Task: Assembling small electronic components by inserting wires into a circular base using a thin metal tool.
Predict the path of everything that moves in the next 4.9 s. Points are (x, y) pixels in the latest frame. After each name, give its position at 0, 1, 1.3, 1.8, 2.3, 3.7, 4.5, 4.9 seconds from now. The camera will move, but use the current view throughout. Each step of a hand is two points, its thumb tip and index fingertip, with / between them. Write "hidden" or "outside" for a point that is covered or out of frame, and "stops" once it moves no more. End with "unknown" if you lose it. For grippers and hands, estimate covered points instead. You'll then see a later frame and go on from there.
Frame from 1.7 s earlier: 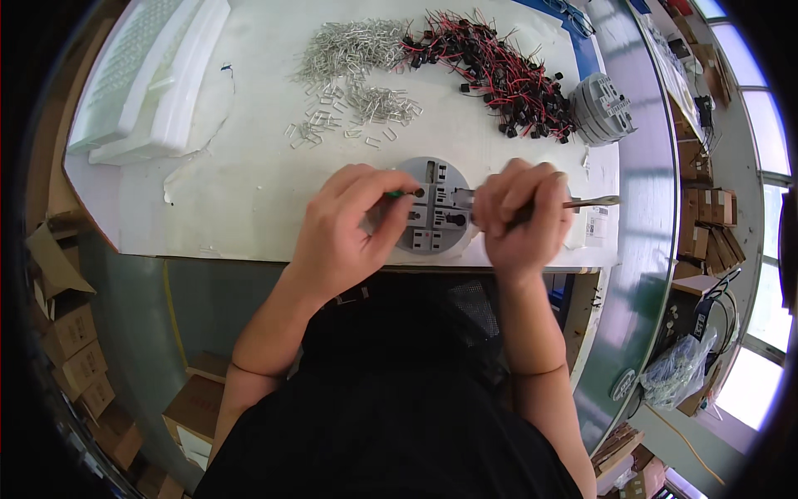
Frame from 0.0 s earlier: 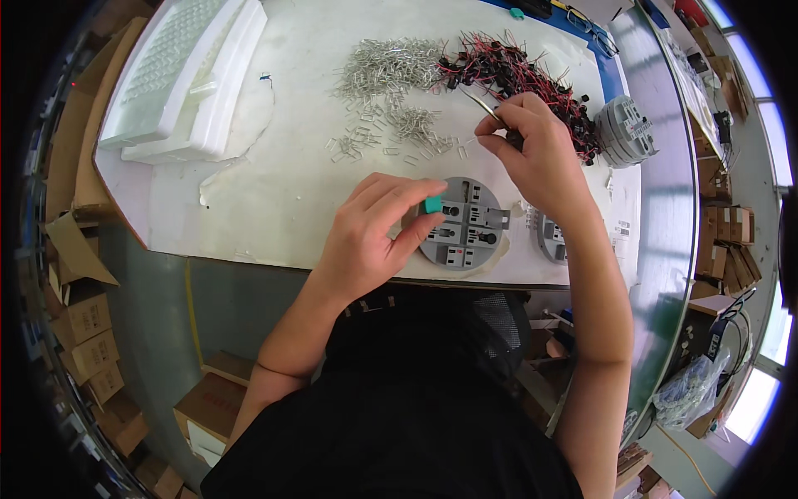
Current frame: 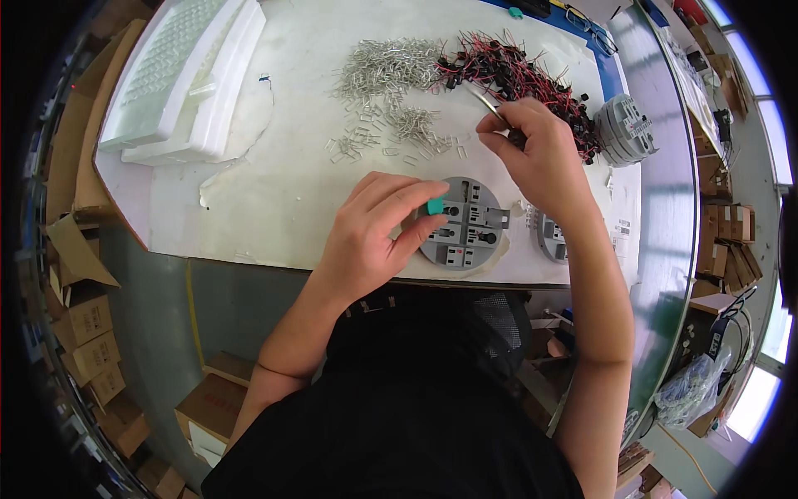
thin metal tool: (494, 112) (482, 166) (479, 169) (480, 171) (477, 165) (582, 234) (510, 223) (480, 228)
round gray plastic base: (459, 223) (457, 223) (457, 224) (457, 223) (455, 223) (475, 223) stops
left hand: (431, 214)/(436, 184) (436, 222)/(447, 193) (436, 223)/(446, 194) (439, 223)/(447, 194) (434, 220)/(441, 190) (464, 261)/(489, 188) (460, 268)/(447, 169) (459, 269)/(448, 171)
right hand: (487, 136)/(487, 127) (481, 187)/(492, 183) (478, 189)/(489, 185) (474, 185)/(487, 186) (473, 184)/(486, 189) (596, 218)/(546, 224) (494, 230)/(521, 240) (484, 230)/(512, 241)

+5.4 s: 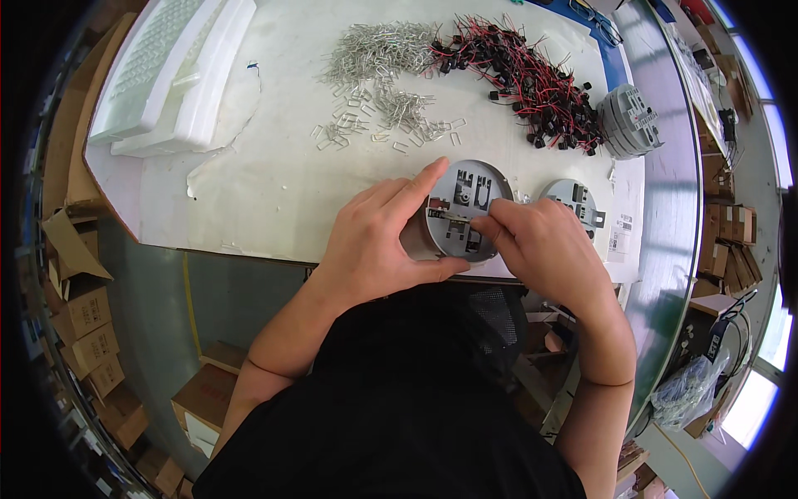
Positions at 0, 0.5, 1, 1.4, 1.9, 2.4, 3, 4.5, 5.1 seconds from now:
thin metal tool: (471, 221) (469, 221) (458, 217) (455, 218) (455, 215) (451, 213) (474, 208) hidden (491, 200)
small green plastic piece: hidden hidden hidden hidden hidden hidden hidden (385, 197) (418, 190)
round gray plastic base: (469, 210) (469, 212) (468, 218) (472, 222) (465, 230) (462, 229) (475, 232) (698, 267) (692, 339)
round gray plastic base: (570, 207) (570, 207) (570, 207) (570, 207) (570, 207) (570, 207) (570, 207) (570, 207) (454, 221)
left hand: (455, 263)/(445, 159) (454, 263)/(445, 158) (455, 262)/(447, 156) (454, 262)/(450, 158) (450, 267)/(445, 159) (450, 267)/(446, 158) (436, 251)/(442, 157) (394, 202)/(394, 187) (433, 243)/(419, 168)
right hand: (482, 223)/(508, 235) (477, 222)/(503, 232) (475, 225)/(502, 233) (472, 225)/(497, 233) (487, 225)/(509, 232) (487, 227)/(499, 230) (479, 223)/(504, 223) (663, 221)/(660, 229) (497, 206)/(514, 218)

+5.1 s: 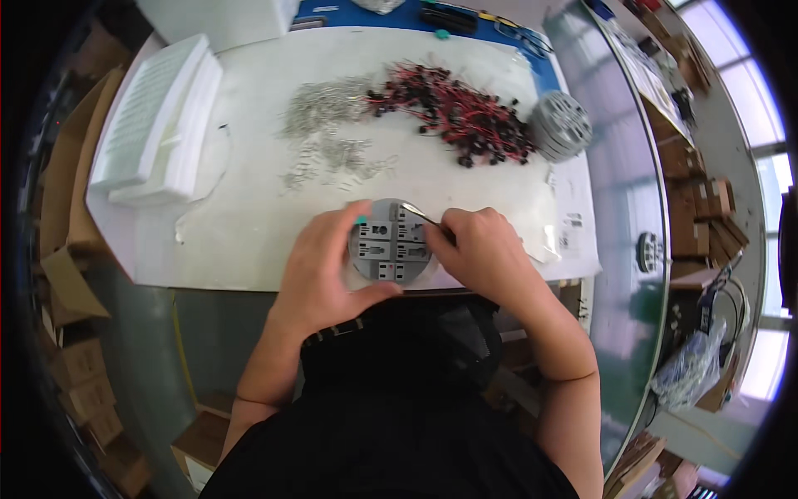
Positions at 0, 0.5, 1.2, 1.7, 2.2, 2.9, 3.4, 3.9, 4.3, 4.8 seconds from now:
thin metal tool: (431, 221) (432, 199) (414, 180) (427, 165) (432, 177) (462, 167) (473, 179) (411, 112) (509, 138) (488, 204)
small green plastic piece: (360, 221) (372, 222) (330, 255) (365, 238) (396, 223) (358, 217) (409, 213) (411, 209) hidden hidden
round gray plastic base: (390, 241) (379, 239) (343, 271) (369, 255) (398, 239) (403, 246) stops
black component with red and black wires: hidden hidden hidden hidden hidden hidden hidden (420, 126) (477, 139) (447, 214)
left hand: (382, 265)/(358, 202) (394, 273)/(370, 202) (343, 317)/(331, 243) (376, 296)/(371, 225) (404, 284)/(396, 212) (389, 253)/(372, 203) (410, 225)/(414, 203) (416, 228)/(414, 190) (417, 205)/(403, 154) (427, 221)/(425, 202)
right hand: (436, 225)/(456, 234) (427, 211)/(435, 205) (412, 206)/(411, 194) (422, 200)/(422, 190) (422, 205)/(422, 191) (434, 182)/(439, 191) (452, 176)/(445, 187) (427, 128)/(425, 112) (478, 144)/(469, 133) (445, 231)/(443, 205)

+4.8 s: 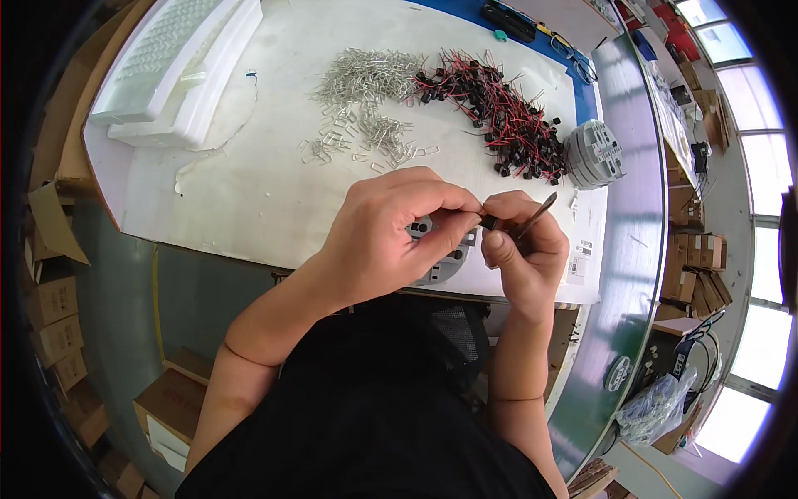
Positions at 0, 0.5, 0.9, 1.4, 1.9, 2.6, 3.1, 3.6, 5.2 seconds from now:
thin metal tool: (529, 222) (532, 235) (527, 251) (518, 246) (513, 253) (472, 253) (504, 254) (515, 268) (445, 239)
round gray plastic base: (434, 245) (434, 245) (434, 245) (434, 245) (435, 241) (432, 239) (433, 239) (430, 239) (451, 234)
black component with red and black wires: (487, 222) (486, 233) (482, 244) (475, 251) (475, 259) (460, 252) (457, 254) hidden hidden
left hand: (466, 225)/(470, 205) (470, 244)/(470, 238) (460, 243)/(458, 236) (457, 252)/(454, 249) (444, 252)/(432, 238) (441, 251)/(425, 240) (437, 255)/(438, 245) (440, 276)/(446, 194) (440, 288)/(443, 185)
right hand: (480, 238)/(485, 212) (477, 245)/(482, 228) (473, 250)/(483, 232) (467, 257)/(477, 234) (471, 263)/(474, 249) (467, 262)/(465, 243) (488, 249)/(477, 244) (512, 242)/(467, 250) (456, 242)/(479, 258)

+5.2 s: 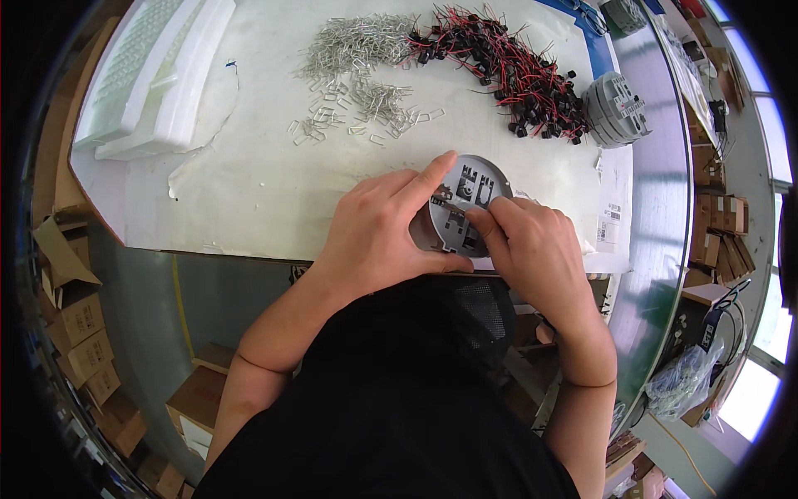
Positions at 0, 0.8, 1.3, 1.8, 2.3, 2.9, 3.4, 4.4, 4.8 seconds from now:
thin metal tool: (461, 212) (451, 207) (448, 206) (473, 207) (577, 155) (642, 124) (612, 122) (498, 127) (486, 122)
small green plastic piece: hidden hidden hidden hidden (406, 195) (407, 198) (410, 164) (422, 176) (425, 173)
round gray plastic base: (468, 206) (468, 206) (468, 205) (472, 212) (651, 190) (684, 280) stops
round gray plastic base: (621, 106) (621, 106) (621, 106) (621, 106) (621, 106) (624, 106) (558, 151) (426, 200) (429, 201)
left hand: (459, 266)/(453, 152) (468, 265)/(453, 153) (468, 265)/(454, 153) (444, 253)/(447, 156) (405, 206)/(416, 187) (414, 214)/(419, 187) (435, 223)/(425, 150) (436, 239)/(433, 156) (437, 238)/(432, 156)
right hand: (474, 215)/(500, 230) (468, 216)/(497, 230) (468, 214)/(498, 232) (476, 228)/(496, 232) (646, 210)/(667, 193) (638, 128)/(636, 152) (590, 163)/(589, 181) (470, 154)/(477, 132) (459, 145)/(472, 124)

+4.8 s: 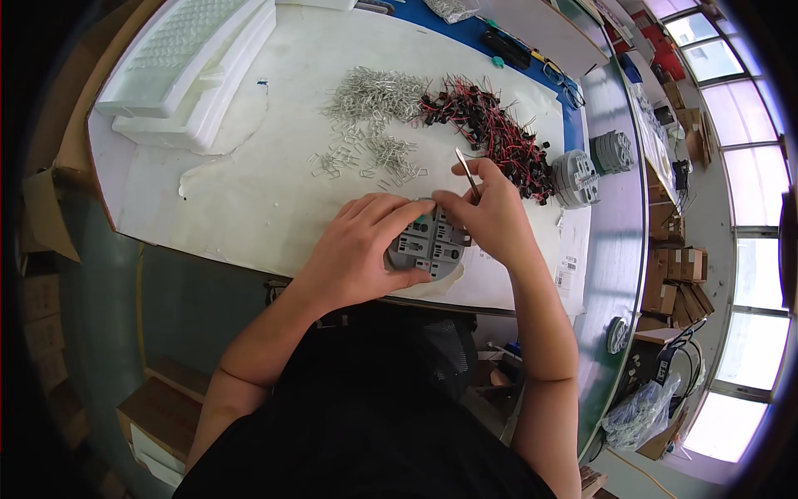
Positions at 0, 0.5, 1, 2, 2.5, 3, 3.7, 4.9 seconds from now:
thin metal tool: (471, 181) (458, 221) (457, 254) (490, 191) (530, 227) (529, 285) (528, 283) (457, 277)
small green plastic piece: (420, 218) (417, 217) (422, 207) (447, 225) (458, 233) (463, 227) stops
round gray plastic base: (426, 241) (426, 240) (436, 236) (450, 257) (450, 257) (450, 257) (450, 257) (442, 253)
black component with red and black wires: hidden hidden hidden (503, 195) (506, 209) (494, 264) (487, 275) (459, 268)
left hand: (421, 275)/(428, 205) (421, 270)/(429, 205) (422, 225)/(429, 191) (439, 226)/(454, 207) (452, 244)/(467, 209) (486, 284)/(484, 260) (474, 274)/(473, 266) (439, 271)/(437, 261)
right hand: (446, 198)/(459, 182) (447, 222)/(447, 214) (458, 243)/(463, 223) (486, 195)/(496, 188) (514, 229)/(519, 214) (490, 271)/(503, 260) (478, 292)/(487, 269) (469, 281)/(467, 267)

